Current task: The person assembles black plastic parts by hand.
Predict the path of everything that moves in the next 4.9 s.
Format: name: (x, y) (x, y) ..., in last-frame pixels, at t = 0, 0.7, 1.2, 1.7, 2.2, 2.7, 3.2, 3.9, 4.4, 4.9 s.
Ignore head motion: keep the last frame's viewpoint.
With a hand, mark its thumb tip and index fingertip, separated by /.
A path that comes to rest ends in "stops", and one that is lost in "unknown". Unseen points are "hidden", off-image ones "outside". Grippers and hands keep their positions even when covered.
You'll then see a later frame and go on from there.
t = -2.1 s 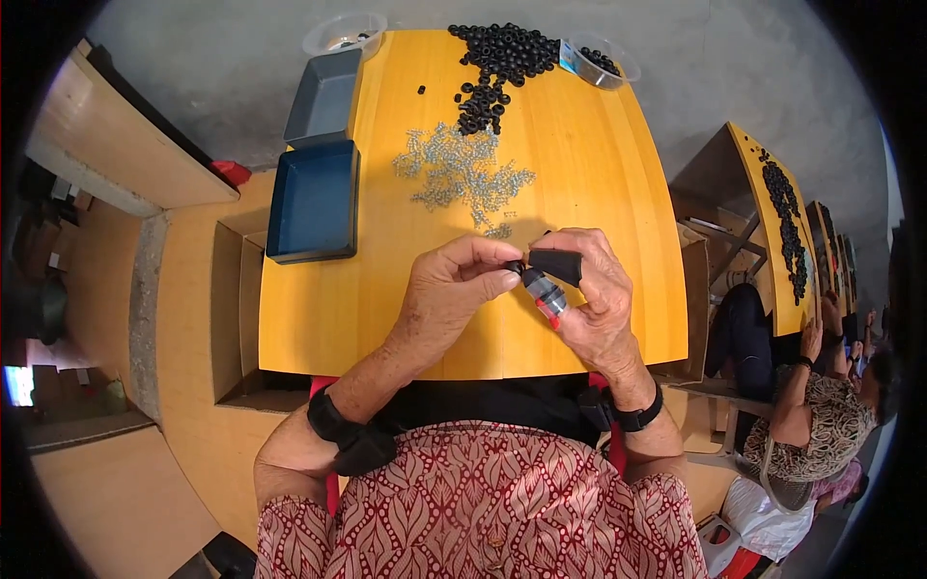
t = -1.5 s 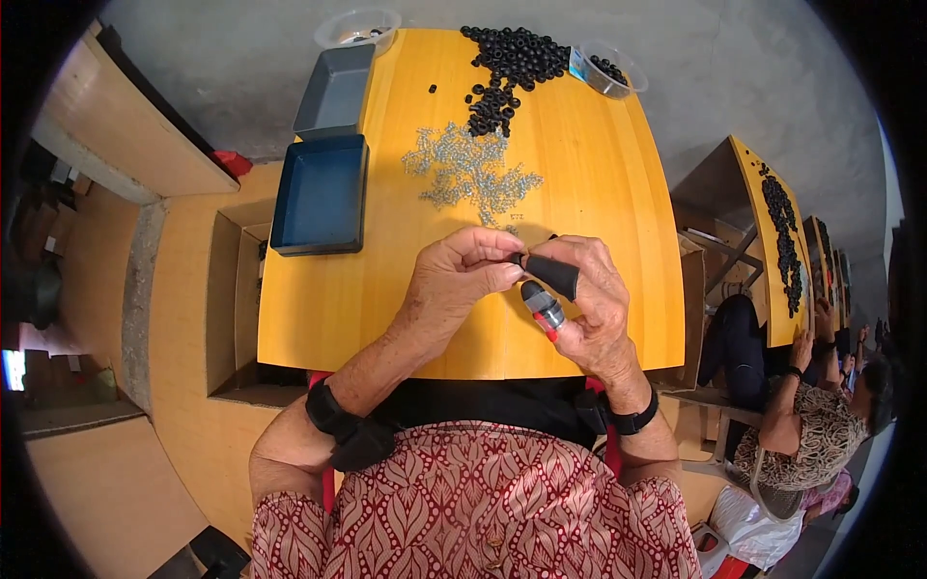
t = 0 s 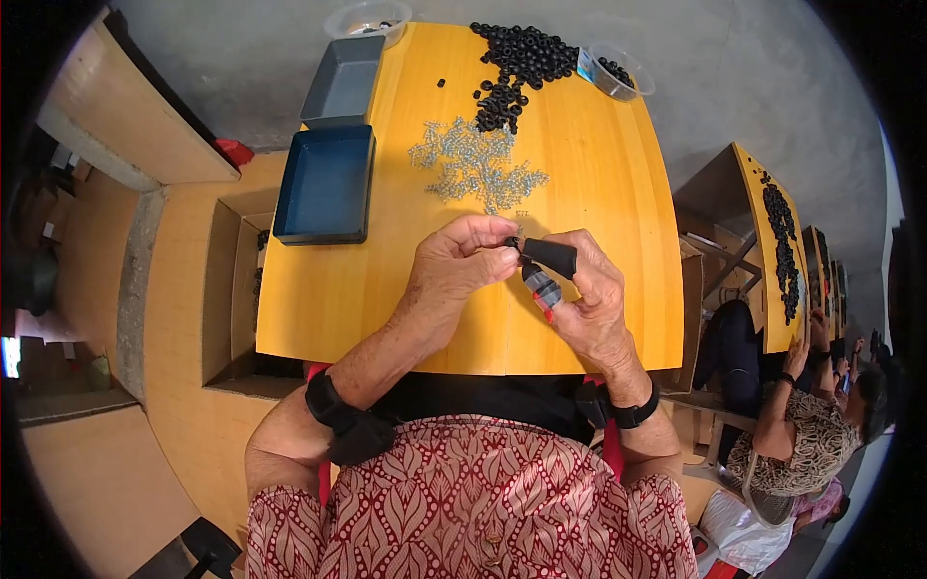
small black plastic plunger insert: (521, 255) (523, 253) (524, 252) (523, 253) (526, 265) (526, 264) (532, 263) (534, 261) (535, 258) (546, 251)
left hand: (510, 256)/(511, 230) (510, 258)/(512, 231) (512, 255)/(512, 232) (511, 260)/(513, 233) (514, 261)/(516, 237) (514, 258)/(516, 234) (517, 260)/(518, 235) (518, 264)/(520, 241) stops
right hand: (533, 284)/(527, 252) (524, 278)/(523, 241) (535, 273)/(533, 243) (527, 282)/(529, 253) (523, 284)/(535, 261) (529, 285)/(539, 264) (533, 283)/(540, 256) (539, 281)/(545, 255) (543, 275)/(541, 257) (558, 265)/(556, 245)

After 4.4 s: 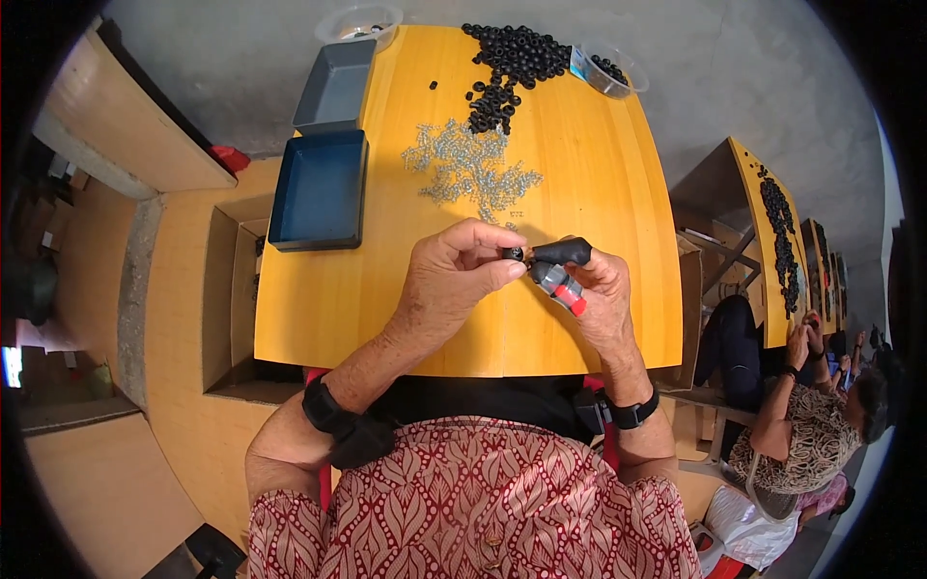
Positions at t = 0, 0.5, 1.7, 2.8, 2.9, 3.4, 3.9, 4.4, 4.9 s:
round black plastic housing: (513, 253) (515, 259) (528, 268) stops
left hand: (515, 271)/(518, 245) (517, 273)/(520, 246) (523, 280)/(528, 258) (523, 284)/(527, 263) (524, 284)/(528, 262) (521, 283)/(524, 264) (517, 270)/(519, 258) (517, 264)/(520, 254) (517, 272)/(522, 270)
right hand: (538, 277)/(536, 260) (553, 267)/(550, 248) (549, 280)/(554, 256) (547, 280)/(549, 259) (548, 283)/(548, 260) (546, 286)/(544, 263) (550, 296)/(538, 263) (535, 294)/(541, 250) (535, 301)/(543, 279)

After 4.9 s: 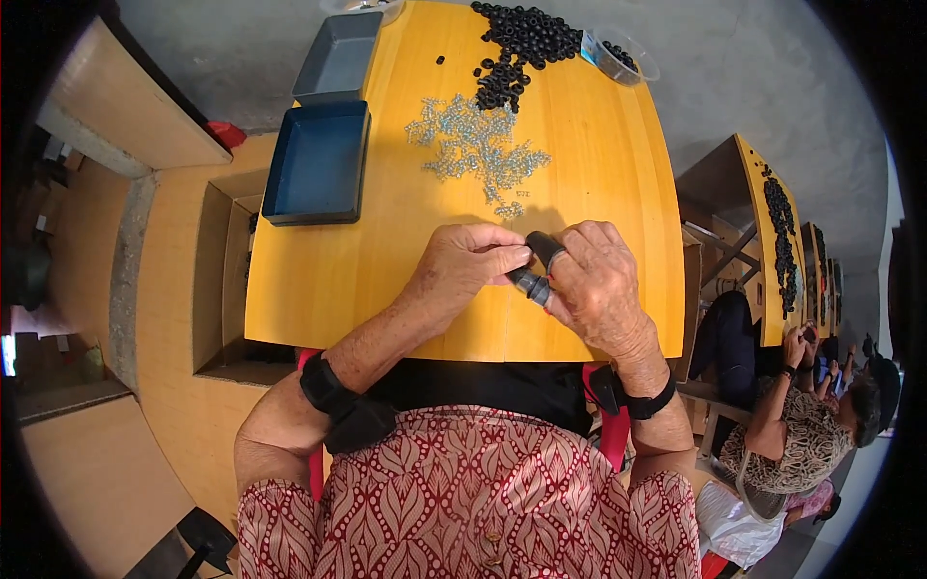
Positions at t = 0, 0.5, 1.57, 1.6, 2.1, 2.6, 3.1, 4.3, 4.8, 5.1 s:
left hand: (523, 252)/(527, 250) (526, 242)/(532, 244) (529, 255)/(535, 255) (530, 254)/(535, 255) (526, 248)/(533, 256) (530, 270)/(531, 265) (529, 260)/(536, 257) (525, 250)/(532, 250) (525, 242)/(531, 241) (527, 252)/(537, 250)
right hand: (541, 283)/(551, 261) (544, 277)/(556, 246) (536, 277)/(556, 263) (536, 277)/(556, 262) (534, 273)/(552, 246) (540, 280)/(560, 268) (541, 275)/(555, 263) (536, 272)/(554, 261) (547, 268)/(560, 239) (546, 268)/(543, 239)

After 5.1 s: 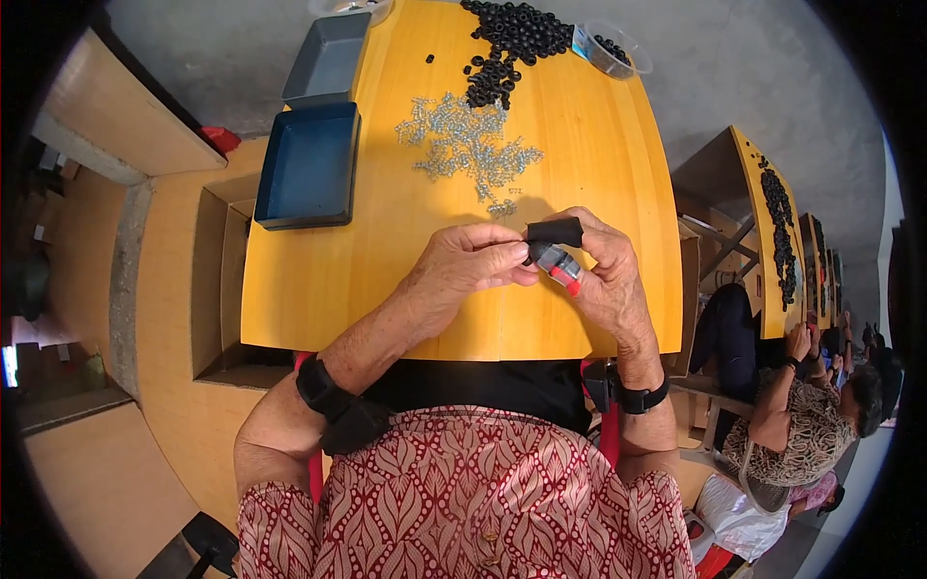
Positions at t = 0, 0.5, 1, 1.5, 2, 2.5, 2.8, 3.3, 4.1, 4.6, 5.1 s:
round black plastic housing: (527, 253) (519, 250) hidden hidden hidden hidden hidden hidden (477, 234) (492, 245) (506, 235)
left hand: (519, 249)/(530, 247) (512, 239)/(528, 241) (505, 248)/(515, 247) (494, 245)/(503, 246) (507, 240)/(514, 234) (499, 245)/(509, 245) (499, 252)/(503, 251) (489, 249)/(497, 245) (470, 238)/(477, 219) (485, 242)/(492, 229) (506, 249)/(512, 225)
right hand: (539, 264)/(534, 235) (535, 261)/(533, 235) (531, 267)/(546, 256) (520, 270)/(530, 256) (533, 274)/(550, 259) (526, 270)/(532, 253) (523, 277)/(532, 262) (509, 269)/(514, 252) (507, 253)/(522, 244) (548, 263)/(561, 240) (532, 271)/(540, 251)

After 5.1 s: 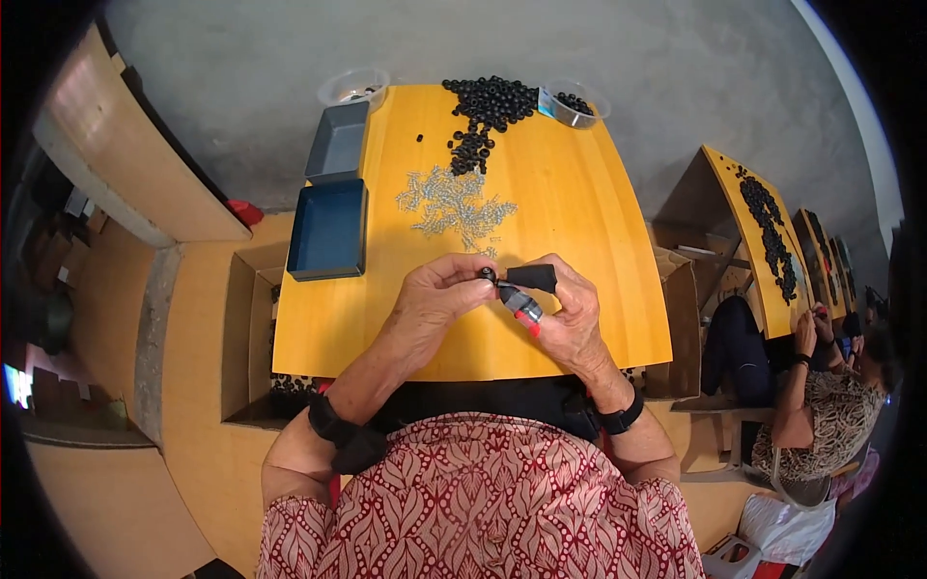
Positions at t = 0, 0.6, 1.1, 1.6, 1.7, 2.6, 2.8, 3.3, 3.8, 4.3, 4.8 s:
round black plastic housing: (487, 274) (485, 276) (485, 272) (497, 283) (502, 287) (509, 295) (506, 294) (507, 290) (502, 281) (510, 286) (506, 290)
small black plastic plunger insert: (501, 282) (494, 290) (497, 289) (515, 286) (519, 284) (520, 293) (513, 293) (509, 284) (506, 275) (507, 278) (509, 282)
left hand: (487, 285)/(491, 266) (488, 288)/(491, 269) (486, 281)/(490, 264) (494, 293)/(503, 277) (498, 293)/(505, 278) (505, 302)/(513, 292) (502, 301)/(511, 292) (502, 298)/(507, 289) (496, 287)/(504, 282) stops
right hand: (511, 301)/(514, 282) (506, 308)/(515, 296) (509, 305)/(508, 283) (526, 303)/(528, 281) (533, 299)/(532, 278) (542, 301)/(533, 285) (541, 304)/(531, 289) (528, 307)/(530, 292) (510, 309)/(514, 264) stops

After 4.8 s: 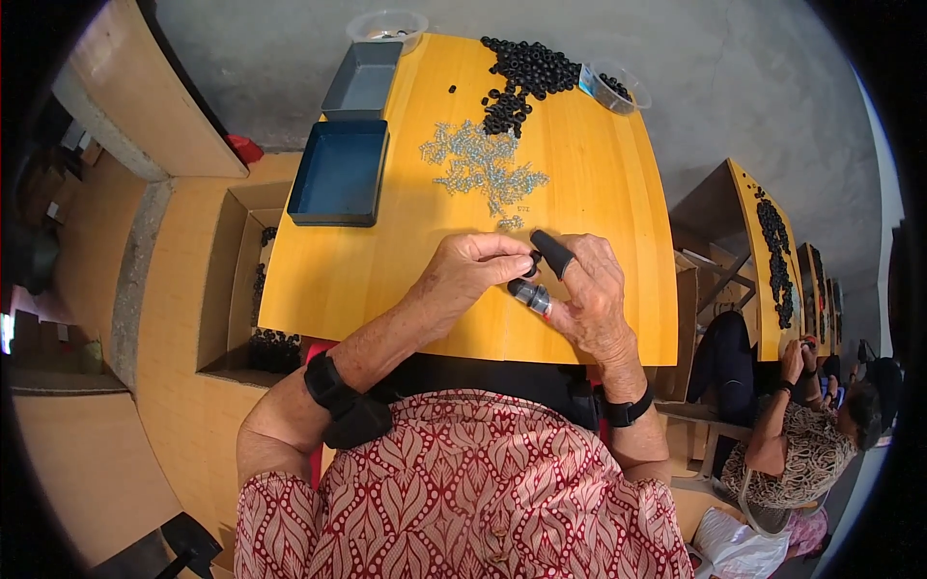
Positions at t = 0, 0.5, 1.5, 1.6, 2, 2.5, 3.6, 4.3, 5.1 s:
left hand: (528, 263)/(534, 261) (531, 264)/(538, 271) (530, 273)/(531, 268) (529, 274)/(531, 270) (527, 274)/(529, 271) (528, 275)/(529, 270) (524, 264)/(524, 236) (525, 271)/(525, 234) (521, 272)/(520, 230)
right hand: (531, 283)/(542, 244) (540, 281)/(553, 246) (526, 284)/(538, 246) (525, 286)/(537, 249) (520, 288)/(534, 251) (523, 286)/(531, 243) (520, 284)/(535, 248) stops

